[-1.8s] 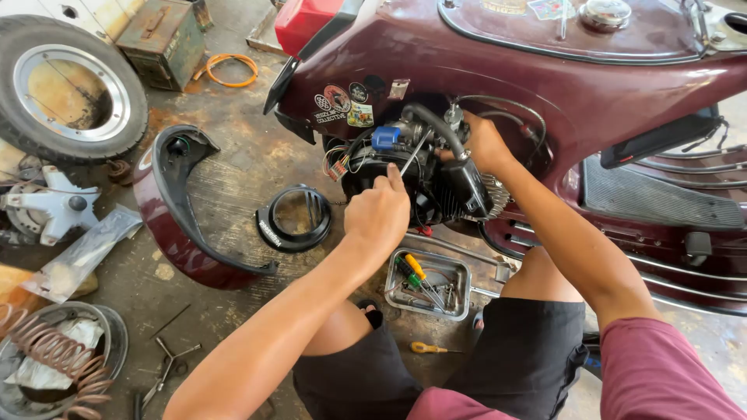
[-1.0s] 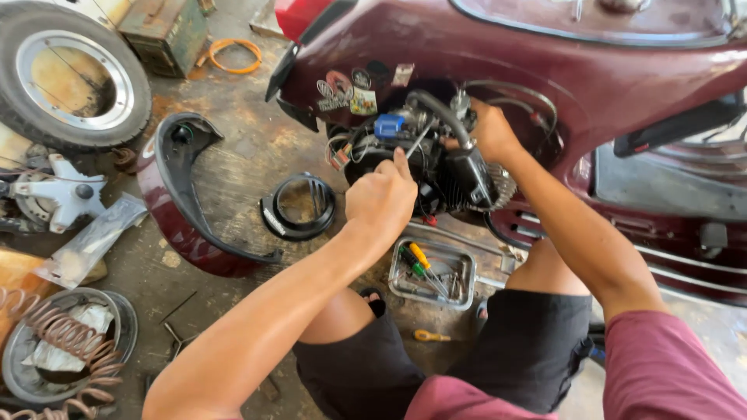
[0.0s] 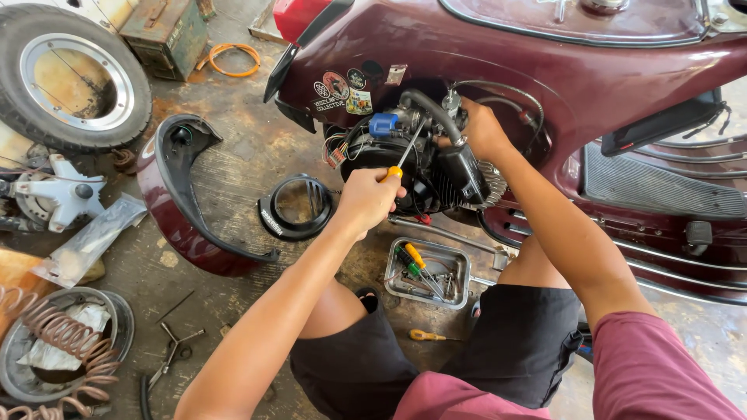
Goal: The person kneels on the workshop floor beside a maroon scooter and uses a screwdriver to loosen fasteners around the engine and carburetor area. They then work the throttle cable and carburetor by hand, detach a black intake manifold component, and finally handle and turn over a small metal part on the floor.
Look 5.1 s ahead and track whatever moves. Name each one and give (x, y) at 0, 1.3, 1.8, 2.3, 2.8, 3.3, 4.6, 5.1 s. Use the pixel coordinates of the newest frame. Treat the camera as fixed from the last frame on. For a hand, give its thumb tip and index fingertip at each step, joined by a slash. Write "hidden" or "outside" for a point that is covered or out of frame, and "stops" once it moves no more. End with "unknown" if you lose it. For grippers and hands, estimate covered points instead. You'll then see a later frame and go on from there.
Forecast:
left hand: (395, 179)/(405, 191) (400, 179)/(403, 194) (403, 179)/(408, 191) (402, 170)/(407, 179) (392, 175)/(377, 156) (392, 171)/(395, 177) (389, 172)/(385, 141) (396, 176)/(396, 173)

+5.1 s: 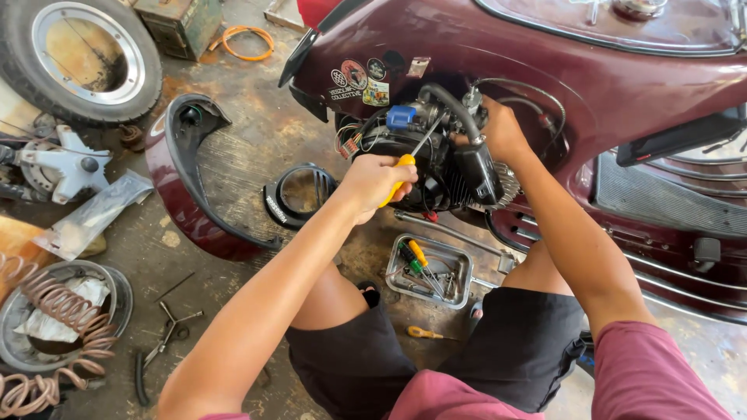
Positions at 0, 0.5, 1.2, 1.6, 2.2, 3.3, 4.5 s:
yellow-handled flathead screwdriver: (410, 159) (411, 157) (413, 156) (413, 153) (406, 161) (382, 162) (368, 146)
left hand: (414, 170)/(414, 166) (401, 176)/(395, 148) (411, 156)/(401, 153) (399, 175)/(400, 144) (412, 169)/(410, 162) (378, 177)/(367, 155) (362, 164)/(361, 141)

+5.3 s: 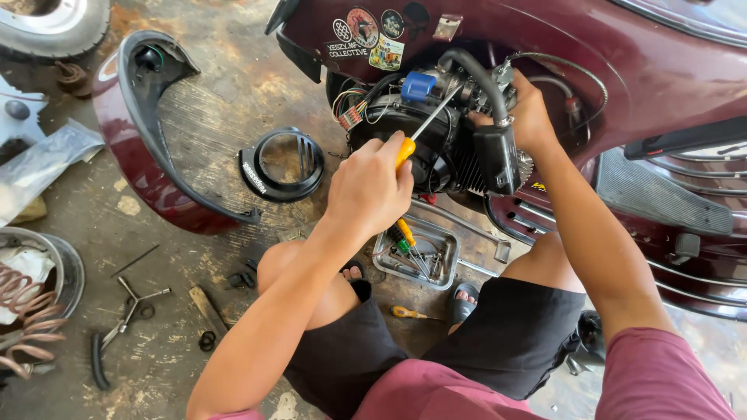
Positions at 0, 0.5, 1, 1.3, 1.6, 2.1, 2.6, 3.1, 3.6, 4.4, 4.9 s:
yellow-handled flathead screwdriver: (412, 139) (424, 136) (437, 146) (442, 139) (445, 136) (425, 136) (437, 136) (427, 132) (436, 144) (432, 131) (411, 136)
left hand: (405, 168)/(400, 135) (417, 162)/(411, 133) (433, 154)/(439, 162) (440, 145)/(440, 145) (445, 148)/(441, 141) (427, 150)/(400, 138) (429, 139)/(412, 179) (408, 144)/(398, 116) (434, 155)/(429, 172) (417, 156)/(413, 118) (410, 149)/(387, 145)
right hand: (476, 119)/(488, 81) (477, 118)/(490, 82) (477, 118)/(494, 78) (471, 119)/(492, 85) (478, 117)/(503, 77) (471, 119)/(504, 74) (469, 118)/(504, 74) (468, 118)/(502, 77) (469, 120)/(501, 74) (473, 121)/(498, 84) (497, 127)/(518, 70)

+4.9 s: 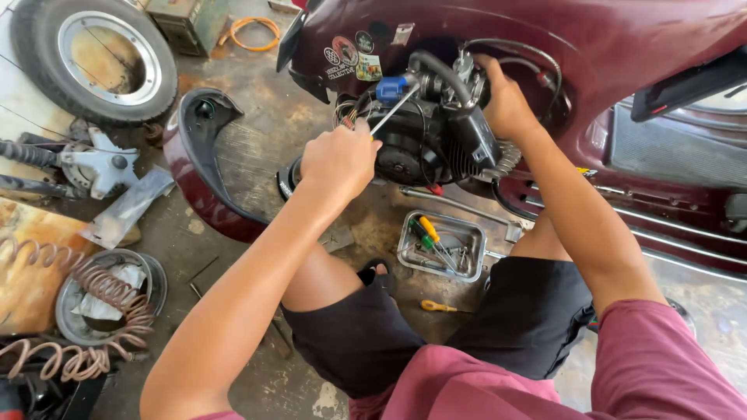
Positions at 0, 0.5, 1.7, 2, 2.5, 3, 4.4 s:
yellow-handled flathead screwdriver: (373, 132) (375, 149) (387, 149) (419, 139) (415, 129) (408, 124) (404, 132)
left hand: (373, 143)/(355, 142) (377, 159)/(362, 150) (386, 169)/(388, 155) (420, 157)/(420, 141) (417, 148)/(417, 132) (410, 146)/(412, 130) (406, 151)/(406, 135)
right hand: (470, 114)/(477, 58) (468, 118)/(474, 66) (505, 114)/(506, 94) (480, 76)/(473, 86) (480, 75)/(479, 83) (481, 73)/(477, 87) (517, 73)/(505, 68)

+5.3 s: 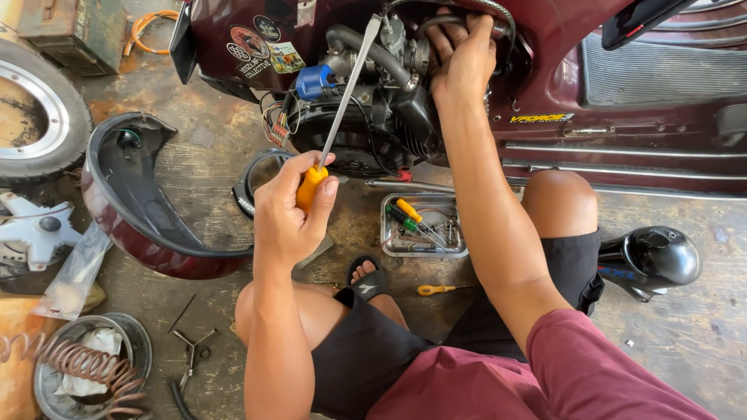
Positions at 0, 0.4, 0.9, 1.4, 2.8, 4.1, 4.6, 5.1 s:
yellow-handled flathead screwdriver: (322, 161) (319, 159) (318, 161) (320, 160) (321, 160) (335, 162) (366, 167) (362, 167)
left hand: (334, 181)/(326, 159) (330, 180)/(320, 159) (331, 180)/(322, 160) (333, 182)/(322, 159) (332, 182)/(320, 157) (340, 186)/(331, 162) (366, 193)/(359, 170) (365, 186)/(357, 170)
right hand: (482, 18)/(469, 14) (478, 18)/(471, 11) (434, 17)/(423, 17) (444, 14)/(431, 13) (435, 11)/(424, 23) (436, 20)/(427, 53) (430, 17)/(418, 42) (427, 83)/(423, 67)

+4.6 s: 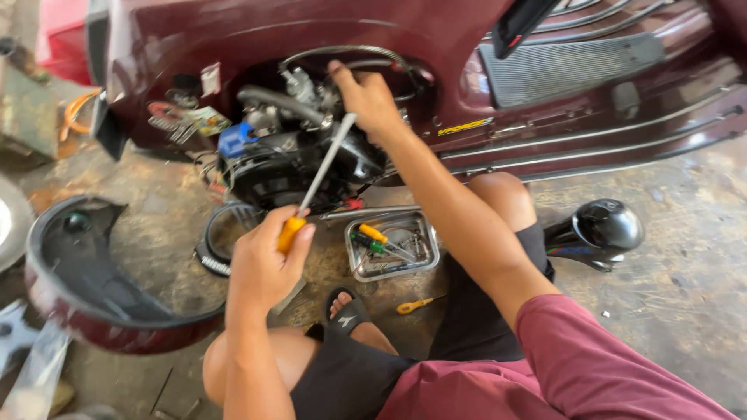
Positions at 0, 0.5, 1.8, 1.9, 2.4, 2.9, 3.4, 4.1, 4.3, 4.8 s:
yellow-handled flathead screwdriver: (303, 208) (302, 207) (294, 212) (294, 212) (291, 212) (287, 210) (289, 210) (288, 213) stops
left hand: (308, 231)/(297, 211) (307, 224)/(299, 211) (299, 228)/(288, 211) (299, 229)/(289, 211) (297, 230)/(285, 213) stops
right hand: (338, 66)/(337, 86) (348, 121)/(344, 107) (339, 71)/(334, 90) (344, 72)/(339, 91) (352, 65)/(334, 84) (384, 80)/(358, 95) (347, 88)/(338, 94) (362, 89)/(340, 101) (362, 88)/(339, 101) (376, 85)/(349, 95)

